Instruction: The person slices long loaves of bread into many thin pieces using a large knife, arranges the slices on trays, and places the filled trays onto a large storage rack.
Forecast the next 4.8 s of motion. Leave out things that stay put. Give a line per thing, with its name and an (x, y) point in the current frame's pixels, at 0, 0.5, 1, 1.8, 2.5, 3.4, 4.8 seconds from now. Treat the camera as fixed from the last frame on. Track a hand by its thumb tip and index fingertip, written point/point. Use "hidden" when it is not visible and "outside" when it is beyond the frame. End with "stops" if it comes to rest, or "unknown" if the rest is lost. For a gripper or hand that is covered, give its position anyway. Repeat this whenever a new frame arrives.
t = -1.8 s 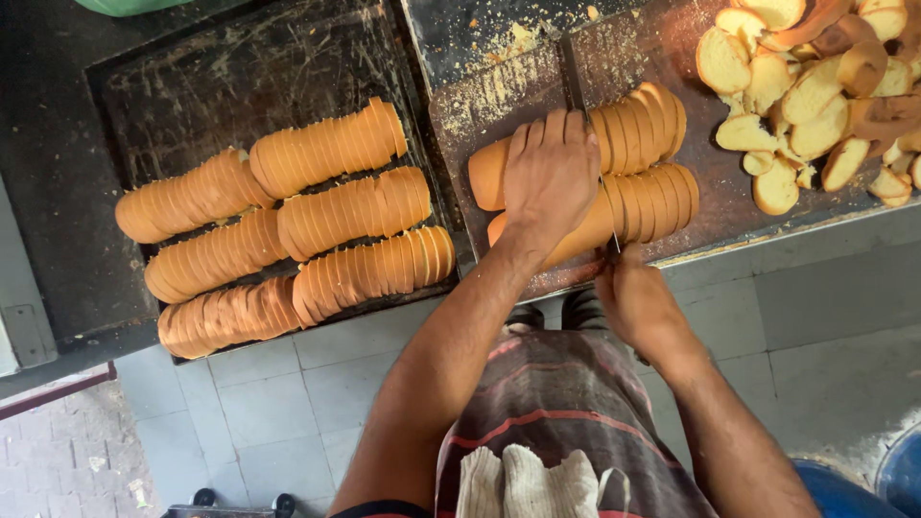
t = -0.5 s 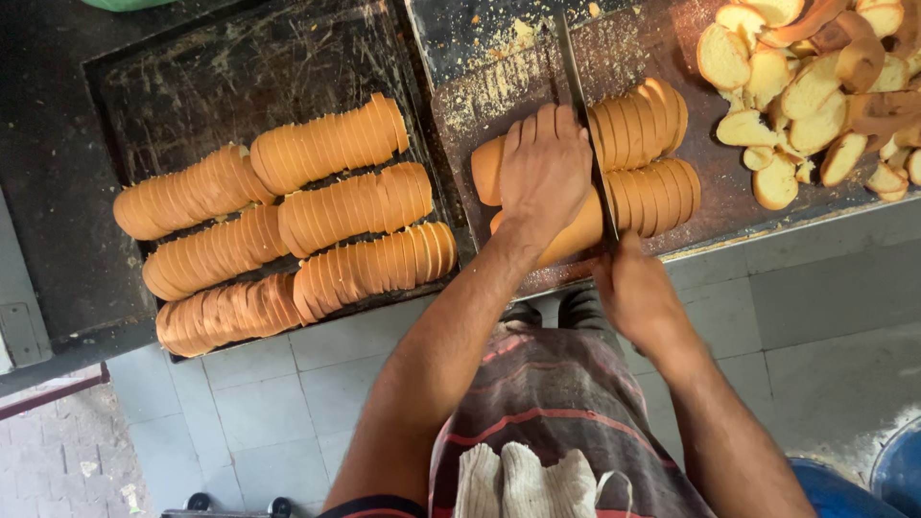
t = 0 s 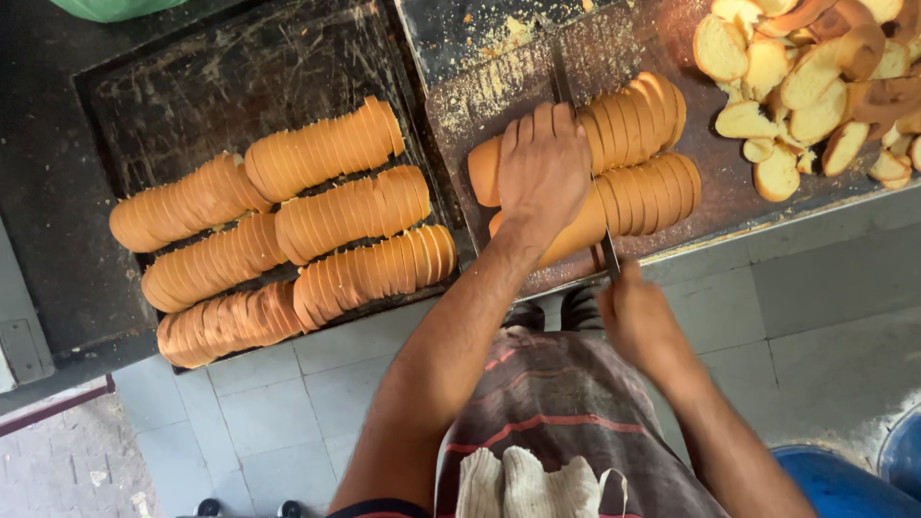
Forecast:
long bread knife: (593, 187) (607, 160) (609, 232) (605, 236) (587, 185) (588, 171) (599, 218)
left hand: (582, 135)/(565, 127) (570, 135)/(555, 122) (575, 138)/(558, 129) (577, 129)/(563, 116) (572, 129)/(557, 115) (568, 132)/(549, 112) (559, 130)/(543, 116)
right hand: (607, 295)/(621, 285) (623, 276)/(641, 271) (622, 321)/(641, 314) (617, 317)/(633, 306) (612, 289)/(629, 280) (613, 277)/(629, 268) (622, 310)/(639, 304)

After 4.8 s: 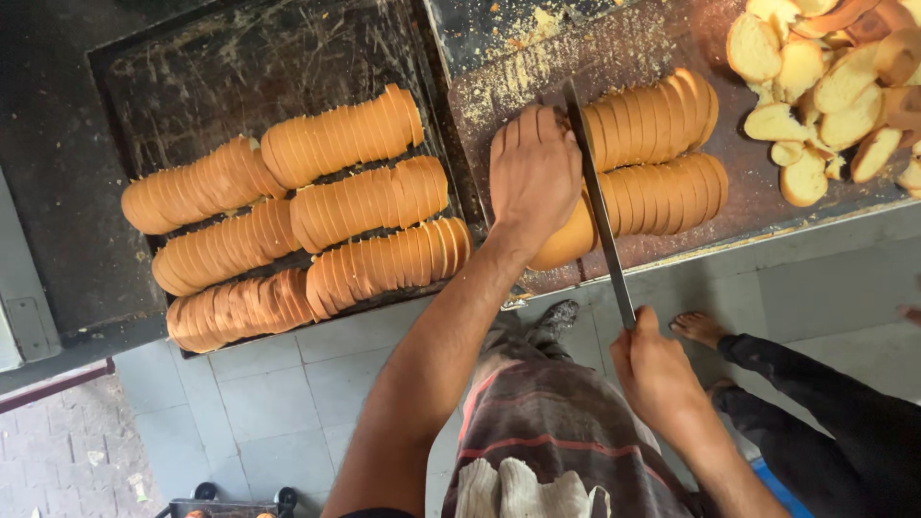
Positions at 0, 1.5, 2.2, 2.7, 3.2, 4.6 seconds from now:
long bread knife: (604, 230) (594, 178) (602, 234) (591, 231) (596, 179) (594, 247)
right hand: (618, 327)/(637, 322) (611, 299)/(629, 294) (612, 331)/(628, 322) (598, 328)/(615, 314) (616, 310)/(633, 304) (602, 331)/(620, 327)

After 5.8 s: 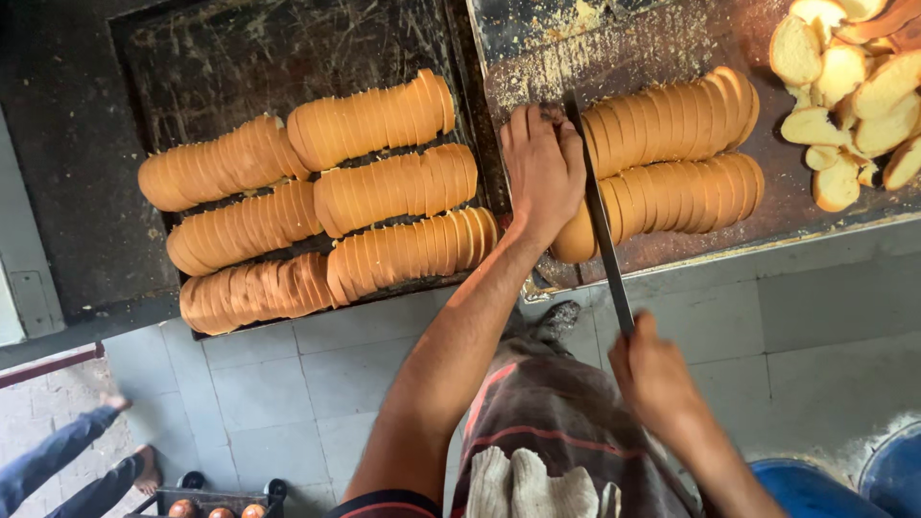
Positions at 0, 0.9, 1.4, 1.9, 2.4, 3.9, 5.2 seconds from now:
long bread knife: (603, 237) (594, 264) (582, 180) (592, 215) (586, 207) (594, 189) (572, 208)
left hand: (568, 130)/(554, 122) (569, 134)/(555, 120) (554, 137)/(548, 125) (562, 143)/(557, 131) (561, 142)/(555, 132) (549, 134)/(541, 121) (543, 146)/(538, 136)
right hand: (617, 335)/(636, 327) (597, 339)/(615, 331) (607, 298)/(627, 293) (603, 311)/(618, 303) (598, 311)/(614, 306) (609, 290)/(630, 286) (584, 308)/(600, 303)

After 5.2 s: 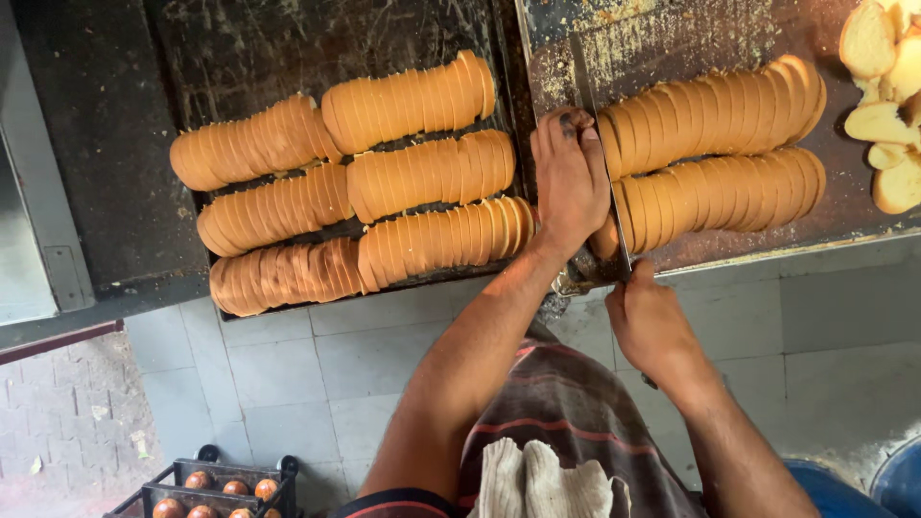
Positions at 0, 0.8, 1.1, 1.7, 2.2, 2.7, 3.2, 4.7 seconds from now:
long bread knife: (612, 194) (610, 211) (614, 224) (604, 194) (647, 192) (609, 204) (606, 231) (592, 194)
bread heel piece: hidden hidden hidden (572, 146) (577, 215) (573, 211) (564, 211) (527, 158)
left hand: (589, 129)/(583, 119) (590, 128)/(588, 116) (587, 127)/(582, 112) (585, 177)/(572, 115) (594, 247)/(592, 193) (603, 214)/(595, 186) (590, 209)/(581, 192) (532, 162)/(523, 133)
right hand: (622, 297)/(638, 292) (610, 308)/(627, 306) (621, 309)/(640, 307) (618, 290)/(635, 282) (653, 306)/(671, 305) (629, 304)/(646, 301) (620, 327)/(637, 323) (607, 295)/(624, 290)

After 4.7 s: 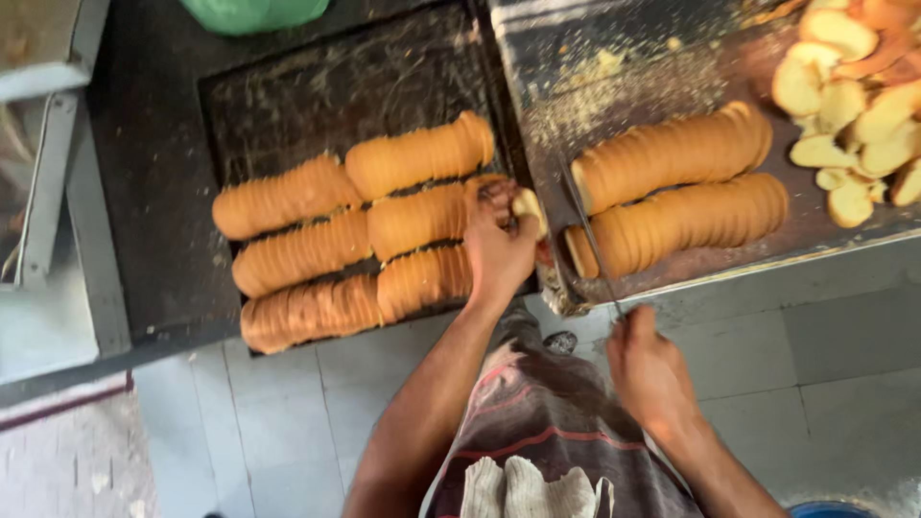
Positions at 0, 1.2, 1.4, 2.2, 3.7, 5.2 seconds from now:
long bread knife: (591, 237) (740, 99) (720, 71) (686, 31) (686, 31) (587, 153)
golden bread loaf: (672, 154) (672, 154) (672, 154) (633, 98) (279, 83) (279, 83)
bread heel piece: hidden (577, 210) (577, 210) (577, 210) (577, 210) (574, 156)
left hand: (531, 213)/(521, 190) (565, 172)/(548, 140) (583, 160)/(563, 119) (613, 139)/(557, 79) (332, 155)/(290, 134) (581, 158)/(567, 134)
right hand: (616, 328)/(633, 322) (783, 161)/(818, 145) (781, 117)/(801, 96) (682, 129)/(707, 33) (584, 81)/(601, 69) (614, 226)/(625, 227)

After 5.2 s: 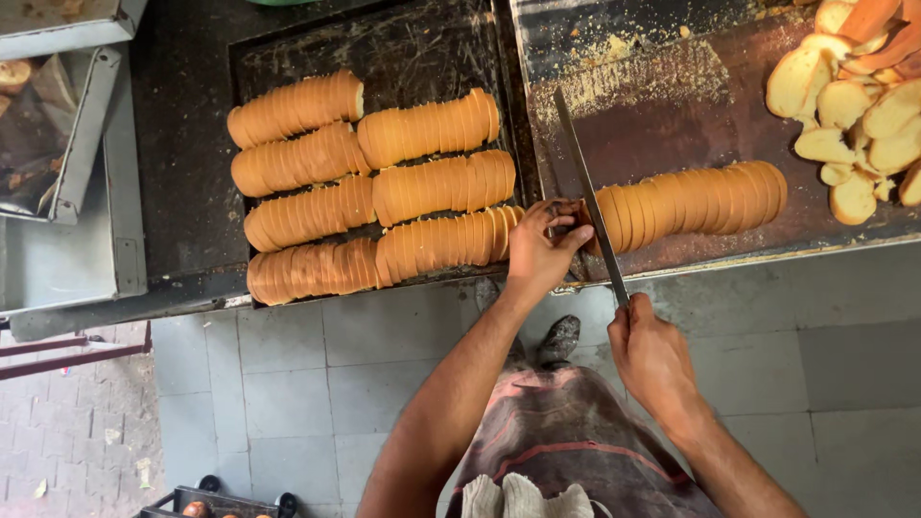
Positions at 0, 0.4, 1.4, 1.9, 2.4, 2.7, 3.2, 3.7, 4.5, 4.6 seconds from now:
long bread knife: (597, 223) (597, 235) (585, 211) (583, 219) (613, 216) (884, 76) (809, 22) outside stops
golden bread loaf: (684, 201) (684, 201) (684, 201) (684, 201) (684, 201) (684, 201) (682, 173) (659, 145) (501, 28) (501, 28)
bread heel piece: (583, 226) (581, 224) (577, 220) (571, 222) (569, 179) hidden hidden hidden hidden hidden
left hand: (589, 230)/(577, 202) (584, 229)/(574, 207) (582, 226)/(572, 205) (576, 225)/(568, 207) (568, 181)/(560, 161) (746, 75)/(752, 5) (664, 215)/(636, 128) (622, 172)/(617, 105) (410, 89)/(370, 73) (350, 169)/(320, 173)
right hand: (617, 311)/(629, 312) (614, 330)/(628, 333) (595, 305)/(610, 300) (592, 316)/(606, 309) (624, 298)/(642, 292) (756, 257)/(766, 264) (818, 118)/(866, 101) (704, 170)/(719, 91) (579, 14)/outside (605, 49)/(620, 23)

